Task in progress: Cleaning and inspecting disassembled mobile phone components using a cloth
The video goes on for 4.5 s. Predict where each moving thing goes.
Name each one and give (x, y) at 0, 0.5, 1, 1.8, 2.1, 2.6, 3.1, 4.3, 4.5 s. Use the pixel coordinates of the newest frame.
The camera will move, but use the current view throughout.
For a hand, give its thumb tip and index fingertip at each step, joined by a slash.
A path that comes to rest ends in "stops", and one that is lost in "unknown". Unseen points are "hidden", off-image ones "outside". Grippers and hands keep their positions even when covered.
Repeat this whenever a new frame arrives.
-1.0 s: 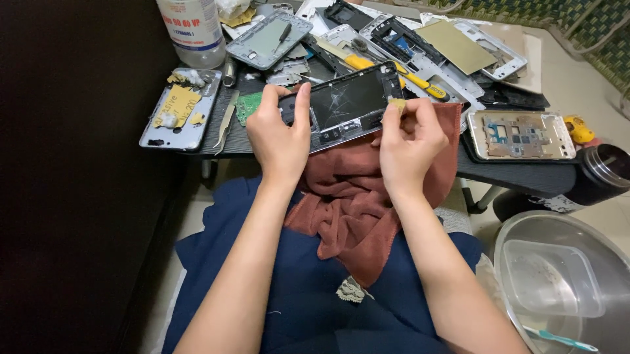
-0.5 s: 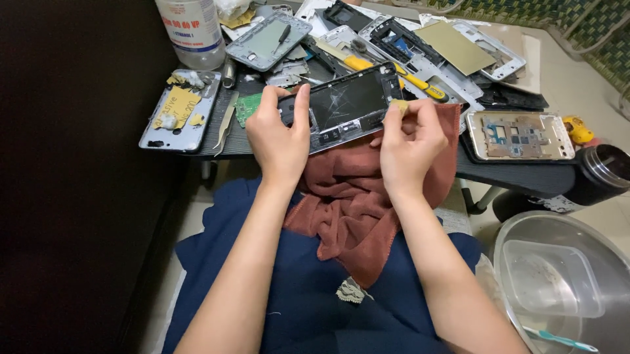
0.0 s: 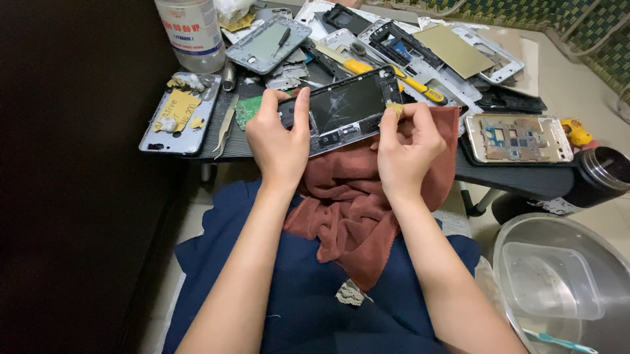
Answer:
black phone mid-frame: (342, 111) (342, 112) (342, 113) (343, 112) (333, 103) (324, 88) (327, 88) (331, 99) (333, 99)
small yellow scrubbing piece: (395, 107) (396, 108) (398, 108) (397, 108) (386, 87) (377, 57) (382, 58) (392, 90) (396, 89)
left hand: (304, 90)/(292, 105) (304, 91)/(292, 106) (305, 90)/(292, 106) (306, 91)/(293, 106) (295, 87)/(285, 101) (280, 81)/(273, 96) (281, 81)/(275, 98) (286, 85)/(281, 98) (287, 82)/(281, 97)
right hand: (395, 111)/(391, 119) (396, 110)/(392, 118) (395, 112)/(392, 120) (394, 112)/(391, 120) (385, 94)/(385, 101) (380, 68)/(377, 74) (383, 67)/(387, 76) (392, 100)/(399, 105) (395, 101)/(403, 107)

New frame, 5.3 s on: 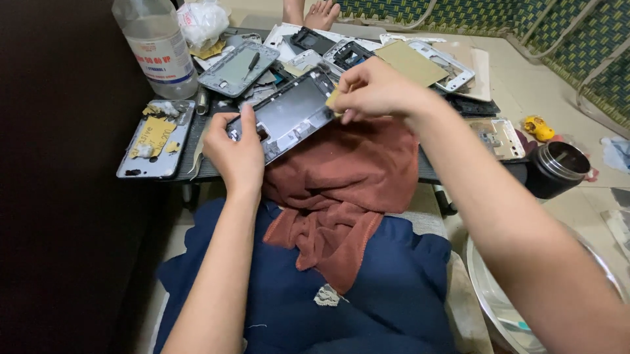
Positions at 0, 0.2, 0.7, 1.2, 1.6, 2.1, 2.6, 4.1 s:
black phone mid-frame: (287, 116) (285, 119) (284, 121) (303, 116) (293, 128) (292, 134) (298, 139) (299, 136)
small yellow scrubbing piece: (333, 98) (316, 113) (317, 109) (326, 97) (311, 123) (310, 135) (314, 134) (317, 133)
left hand: (244, 106)/(244, 121) (242, 105)/(242, 120) (242, 107)/(240, 121) (294, 106)/(287, 115) (294, 116)/(280, 110) (290, 121)/(274, 118) (299, 126)/(284, 123) (298, 123)/(285, 121)
right hand: (334, 106)/(345, 108) (316, 123)/(324, 117) (314, 114)/(324, 106) (320, 103)/(330, 93) (302, 131)/(313, 122) (305, 140)/(316, 131) (309, 133)/(316, 125) (309, 129)/(317, 122)

